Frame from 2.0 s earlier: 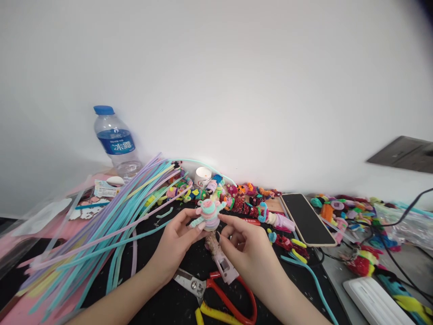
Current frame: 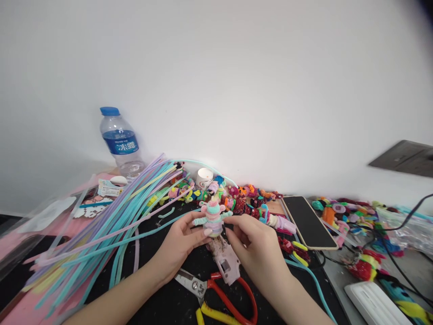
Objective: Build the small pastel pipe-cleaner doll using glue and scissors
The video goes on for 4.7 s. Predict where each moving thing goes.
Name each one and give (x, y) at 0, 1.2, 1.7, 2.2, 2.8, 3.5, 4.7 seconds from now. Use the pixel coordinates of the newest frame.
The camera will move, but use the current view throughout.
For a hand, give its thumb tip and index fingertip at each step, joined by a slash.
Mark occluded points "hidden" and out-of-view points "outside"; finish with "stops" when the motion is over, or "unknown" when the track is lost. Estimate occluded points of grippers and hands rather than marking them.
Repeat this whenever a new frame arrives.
right hand: (229, 229)/(221, 225) (226, 228)/(216, 230) (232, 223)/(222, 223) (231, 222)/(223, 222) (228, 224)/(223, 225) (235, 222)/(235, 216) (228, 229)/(225, 223)

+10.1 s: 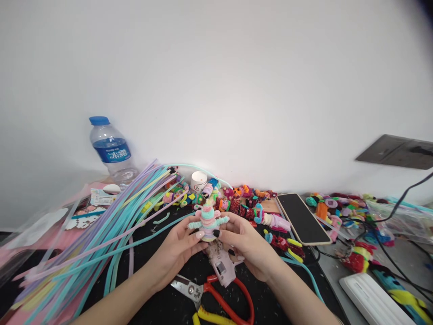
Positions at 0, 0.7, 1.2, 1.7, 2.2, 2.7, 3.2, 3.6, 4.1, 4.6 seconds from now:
right hand: (213, 233)/(212, 221) (210, 239)/(211, 224) (210, 241)/(212, 224) (211, 240)/(212, 222) (214, 237)/(213, 223) (216, 242)/(213, 222) (221, 239)/(216, 225) (222, 237)/(218, 233) (224, 234)/(219, 231) (224, 233)/(220, 231)

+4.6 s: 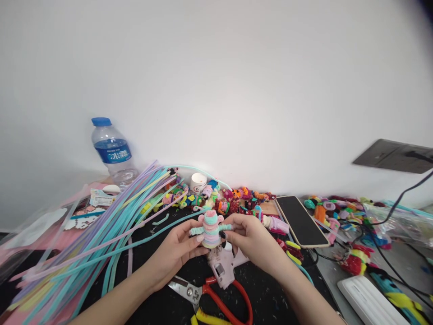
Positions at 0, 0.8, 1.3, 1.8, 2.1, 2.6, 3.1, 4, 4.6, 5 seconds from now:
small pastel striped pipe-cleaner doll: (210, 229) (210, 232) (210, 232) (208, 226) (196, 215) (160, 187) (153, 185) (211, 233) (215, 238) (215, 238)
left hand: (205, 235)/(208, 226) (205, 235)/(209, 232) (204, 235)/(211, 230) (202, 231)/(209, 225) (193, 221)/(195, 216) (166, 198)/(161, 189) (159, 193)/(153, 182) (212, 243)/(208, 224) (209, 249)/(211, 228) (214, 250)/(211, 227)
right hand: (223, 235)/(220, 233) (222, 239)/(221, 237) (222, 240)/(221, 239) (219, 234)/(218, 233) (223, 223)/(219, 219) (183, 213)/(177, 216) (169, 217)/(166, 218) (223, 254)/(218, 257) (227, 252)/(222, 259) (229, 249)/(226, 249)

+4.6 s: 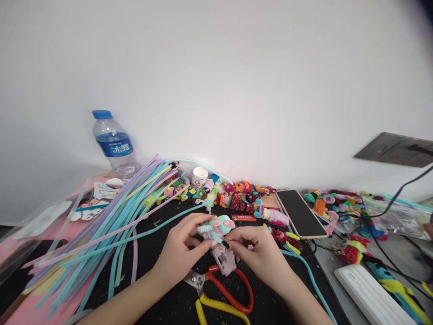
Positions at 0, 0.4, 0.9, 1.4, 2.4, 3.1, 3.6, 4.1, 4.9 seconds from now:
small pastel striped pipe-cleaner doll: (217, 229) (217, 229) (219, 231) (219, 232) (213, 222) (212, 221) (219, 228) (222, 226) (218, 228)
left hand: (211, 239)/(213, 219) (217, 240)/(213, 219) (214, 235)/(214, 220) (214, 234)/(214, 227) (208, 226)/(209, 214) (202, 232)/(204, 222) (207, 241)/(208, 228) (211, 239)/(211, 231) (213, 238)/(210, 210)
right hand: (229, 242)/(224, 249) (231, 239)/(228, 239) (233, 235)/(232, 239) (234, 233)/(231, 232) (229, 244)/(217, 224) (224, 247)/(215, 223) (228, 237)/(219, 228) (236, 231)/(227, 221) (240, 229)/(235, 225)

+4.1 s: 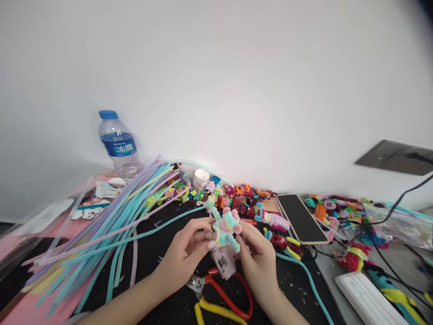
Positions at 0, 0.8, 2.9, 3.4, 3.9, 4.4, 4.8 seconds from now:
small pastel striped pipe-cleaner doll: (224, 228) (220, 230) hidden (200, 200) (201, 209) (208, 218) (214, 224)
long light-blue pipe cleaner: (131, 238) (131, 238) (142, 175) (272, 247) (238, 208) (232, 222) (226, 230)
left hand: (212, 242)/(213, 233) (215, 240)/(212, 212) unknown
right hand: (237, 234)/(228, 223) (242, 232)/(236, 228) (147, 191)/(130, 187) (262, 193)/(264, 180) (253, 215)/(244, 209) (246, 228)/(236, 223) (239, 235)/(231, 233)

